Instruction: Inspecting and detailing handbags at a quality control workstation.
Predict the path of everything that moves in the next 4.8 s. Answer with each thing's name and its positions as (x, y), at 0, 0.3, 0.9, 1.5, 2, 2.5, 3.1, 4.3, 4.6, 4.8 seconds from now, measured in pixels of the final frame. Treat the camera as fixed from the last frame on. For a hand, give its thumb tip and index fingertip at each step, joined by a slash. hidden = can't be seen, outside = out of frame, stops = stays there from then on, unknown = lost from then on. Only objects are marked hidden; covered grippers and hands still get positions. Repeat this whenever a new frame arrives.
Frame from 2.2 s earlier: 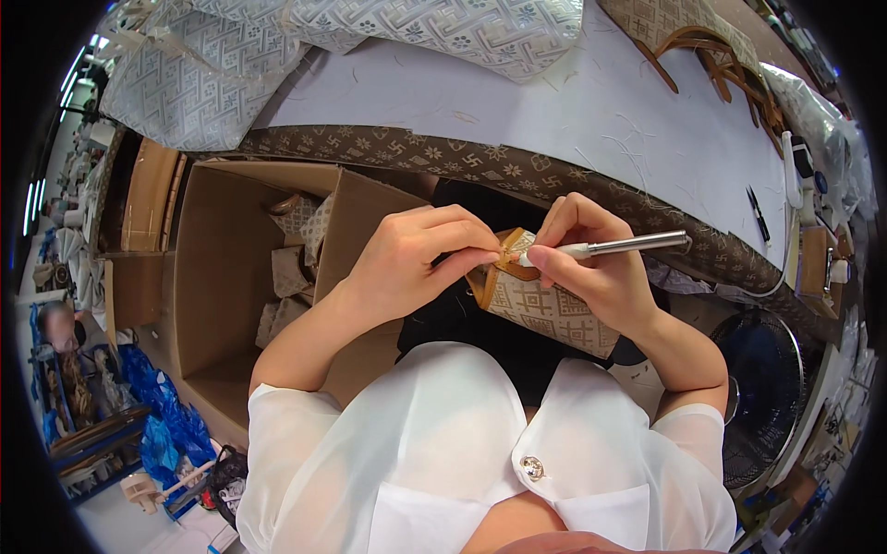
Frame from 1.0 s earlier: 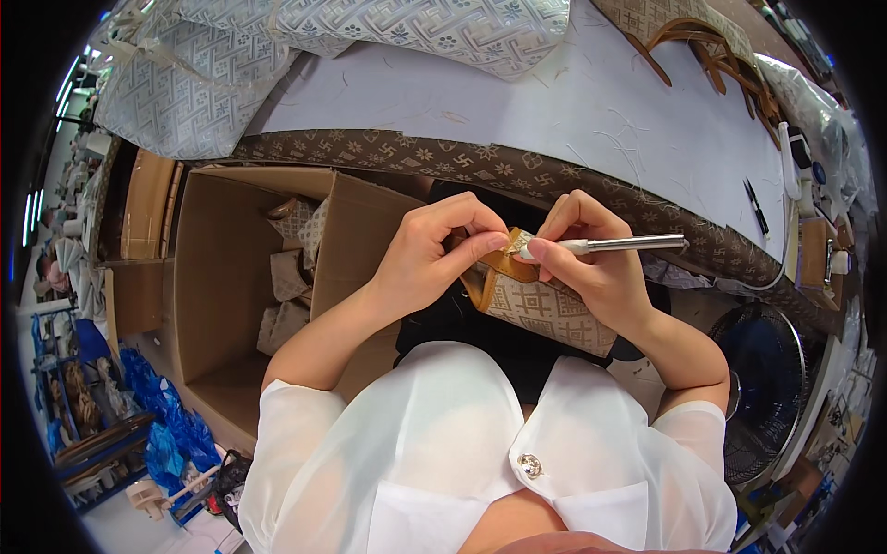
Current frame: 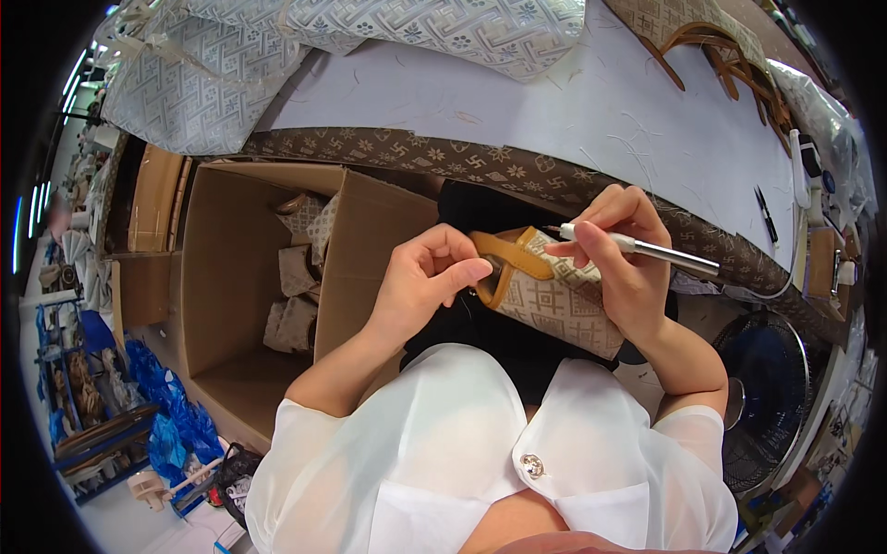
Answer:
silver and white pen-shaped trimming tool: (636, 247) (635, 250) (786, 281) (786, 308) (828, 334) (647, 228) (618, 252) (620, 249) (646, 228) (674, 202)
beige patterned pouch with tan straps: (550, 292) (543, 293) (370, 234) hidden hidden hidden hidden hidden hidden hidden
beige patterned pouch with tan straps: (660, 18) (660, 18) (660, 18) outside (693, 322) (575, 289) (561, 279) (565, 281) (557, 279) (551, 266)
left hand: (476, 252)/(471, 265) (468, 253)/(469, 242) (311, 219)/(300, 195) (649, 19)/(652, 18) (673, 251)/(649, 231) (526, 250)/(510, 220) (518, 244)/(520, 233) (523, 231)/(521, 224) (407, 198)/(400, 190) (445, 281)/(444, 268)
right hand: (579, 225)/(588, 232) (584, 222)/(591, 227) (788, 248)/(780, 252) (794, 279)/(785, 282) (840, 339)/(827, 345) (604, 215)/(607, 225) (552, 246)/(569, 247) (555, 241)/(571, 242) (586, 219)/(595, 230) (655, 179)/(651, 191)

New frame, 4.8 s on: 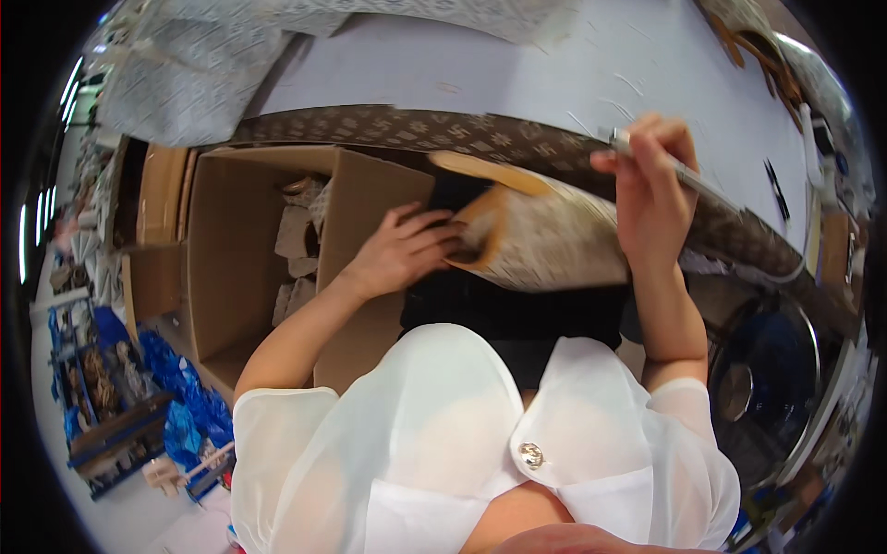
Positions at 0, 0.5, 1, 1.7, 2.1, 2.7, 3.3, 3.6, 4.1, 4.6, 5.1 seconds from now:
silver and white pen-shaped trimming tool: (665, 162) (805, 261) (604, 224) (588, 248) (606, 236) (620, 238) (619, 200) (616, 199) (613, 184) (607, 210) (589, 223)
beige patterned pouch with tan straps: (543, 238) (548, 328) (497, 282) (509, 260) (513, 259) (511, 260) (538, 249) (549, 249) (554, 246) stops
left hand: (434, 257)/(432, 244) (491, 226)/(498, 245) (483, 228)/(478, 209) (487, 231)/(483, 224) (480, 225)/(483, 221) (496, 242)/(496, 248) (454, 234)/(458, 228) (463, 239)/(484, 233) (467, 234)/(465, 231) (474, 220)/(487, 220) (475, 220)/(488, 214)
right hand: (642, 138)/(639, 151) (817, 230)/(801, 252) (541, 215)/(560, 220) (519, 237)/(534, 238) (535, 232)/(552, 234) (571, 215)/(580, 222) (587, 181)/(592, 192) (577, 178)/(585, 192) (577, 164)/(585, 177) (547, 207)/(563, 214) (521, 222)/(537, 223)

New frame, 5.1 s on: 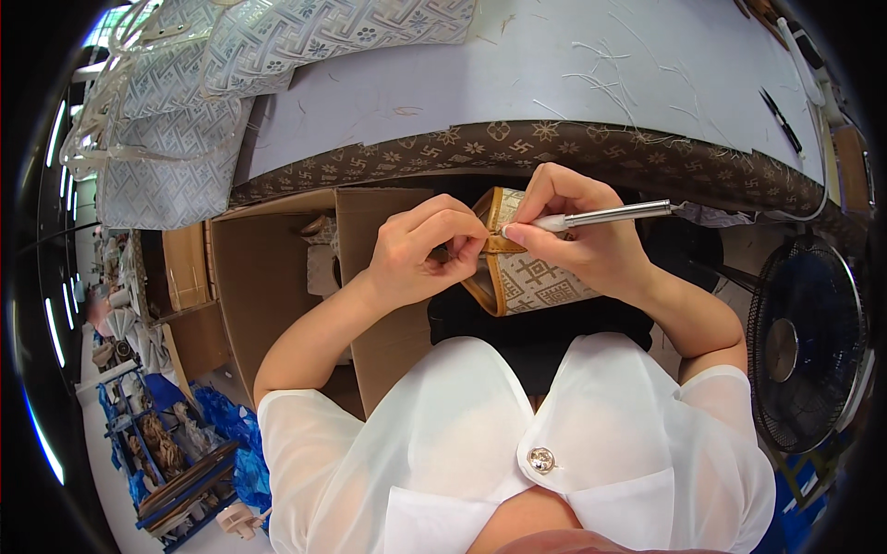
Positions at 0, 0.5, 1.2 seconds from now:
silver and white pen-shaped trimming tool: (588, 217) (582, 220) (667, 173)
left hand: (473, 237)/(481, 231) (469, 236)/(477, 232) (509, 230)/(544, 191)
right hand: (515, 232)/(531, 230) (514, 232)/(531, 229) (648, 154)/(645, 163)

